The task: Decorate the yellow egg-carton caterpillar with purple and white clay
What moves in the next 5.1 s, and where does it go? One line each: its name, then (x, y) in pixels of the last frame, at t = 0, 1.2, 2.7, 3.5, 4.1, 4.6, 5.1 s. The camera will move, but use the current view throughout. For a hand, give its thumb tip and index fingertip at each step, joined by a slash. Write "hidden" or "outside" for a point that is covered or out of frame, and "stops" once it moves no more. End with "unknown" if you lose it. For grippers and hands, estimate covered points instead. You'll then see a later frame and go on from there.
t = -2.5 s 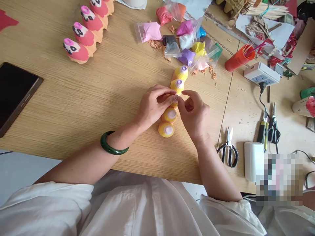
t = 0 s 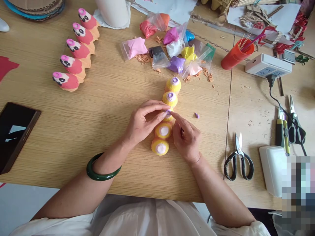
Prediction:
small purple clay lump: (197, 115) (197, 115) (175, 127) (168, 133) (171, 132) (174, 130) (174, 129)
left hand: (169, 113)/(171, 109) (169, 116)/(170, 110) (174, 129)/(177, 128) (176, 136)/(169, 135) (175, 135)/(174, 129) (172, 130)/(174, 129) (173, 129)/(174, 129)
right hand: (178, 125)/(169, 113) (181, 122)/(173, 114) (177, 126)/(175, 132) (174, 133)/(169, 139) (177, 131)/(171, 136) (177, 129)/(172, 134) (175, 130)/(172, 133)

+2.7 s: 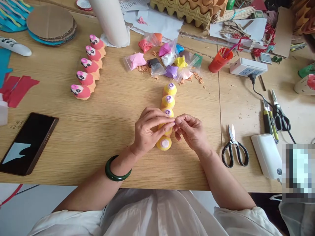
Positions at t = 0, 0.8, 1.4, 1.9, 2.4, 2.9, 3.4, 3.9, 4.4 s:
small purple clay lump: (175, 121) (170, 126) (172, 124) (174, 122) (174, 122) (183, 113) (174, 122) (180, 118) (178, 121)
left hand: (173, 122)/(176, 121) (176, 126)/(171, 128) (175, 126)/(174, 122) (173, 124)/(174, 122) (173, 122)/(173, 122) (167, 118)/(170, 115) (173, 123)/(176, 120) (158, 113)/(164, 109) (163, 115)/(168, 111)
right hand: (176, 118)/(175, 126) (174, 124)/(171, 131) (176, 122)/(172, 129) (176, 120)/(172, 127) (175, 121)/(173, 126) (186, 111)/(184, 110) (177, 118)/(174, 125) (182, 112)/(181, 122) (179, 113)/(178, 124)

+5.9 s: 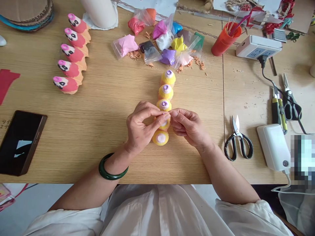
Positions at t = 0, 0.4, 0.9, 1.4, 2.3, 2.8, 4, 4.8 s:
left hand: (170, 116)/(168, 118) (172, 117)/(174, 110) (168, 116)/(170, 112) (171, 115)/(171, 117) (173, 119)/(174, 106) (173, 119)/(174, 109) (165, 111)/(169, 108) (161, 109)/(171, 103)

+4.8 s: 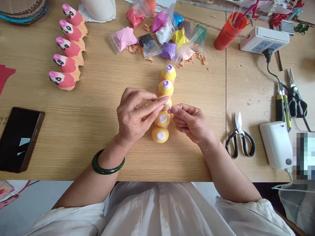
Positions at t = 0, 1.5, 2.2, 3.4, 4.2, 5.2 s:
thin purple clay strip: (170, 109) (159, 99) (159, 99) (147, 90) (157, 96) (167, 105)
left hand: (161, 106)/(171, 99) (155, 97)/(158, 99) (156, 98)/(158, 101) (143, 90)/(146, 92) (153, 95)/(156, 98) (165, 104)/(166, 105)
right hand: (171, 106)/(172, 114) (175, 99)/(175, 107) (173, 104)/(173, 104) (177, 104)/(173, 105) (176, 103)/(174, 104) (166, 114)/(168, 108)

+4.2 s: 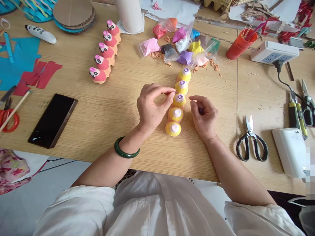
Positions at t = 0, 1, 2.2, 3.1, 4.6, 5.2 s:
thin purple clay strip: (176, 92) (184, 100) (183, 99) hidden (195, 95) (195, 98)
left hand: (172, 91)/(175, 94) (183, 99)/(183, 100) (183, 99)/(183, 101) (161, 89)/(163, 98) (202, 90)/(193, 90) (195, 97)/(192, 98)
right hand: (191, 100)/(188, 101) (183, 108)/(184, 104) (189, 104)/(186, 106) (187, 100)/(184, 103) (200, 100)/(190, 98) (197, 99)/(191, 103)

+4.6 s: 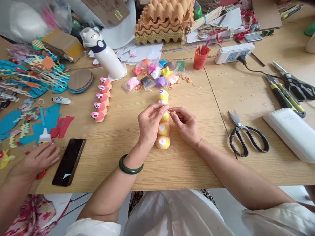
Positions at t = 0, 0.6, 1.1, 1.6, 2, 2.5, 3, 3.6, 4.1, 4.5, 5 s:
left hand: (168, 105)/(165, 106) (167, 112)/(166, 113) (168, 113)/(168, 114) (168, 113)/(168, 115) (166, 113)/(166, 115) (165, 112)/(166, 114) (164, 111)/(167, 112) (168, 113)/(171, 113) (164, 111)/(169, 111) stops

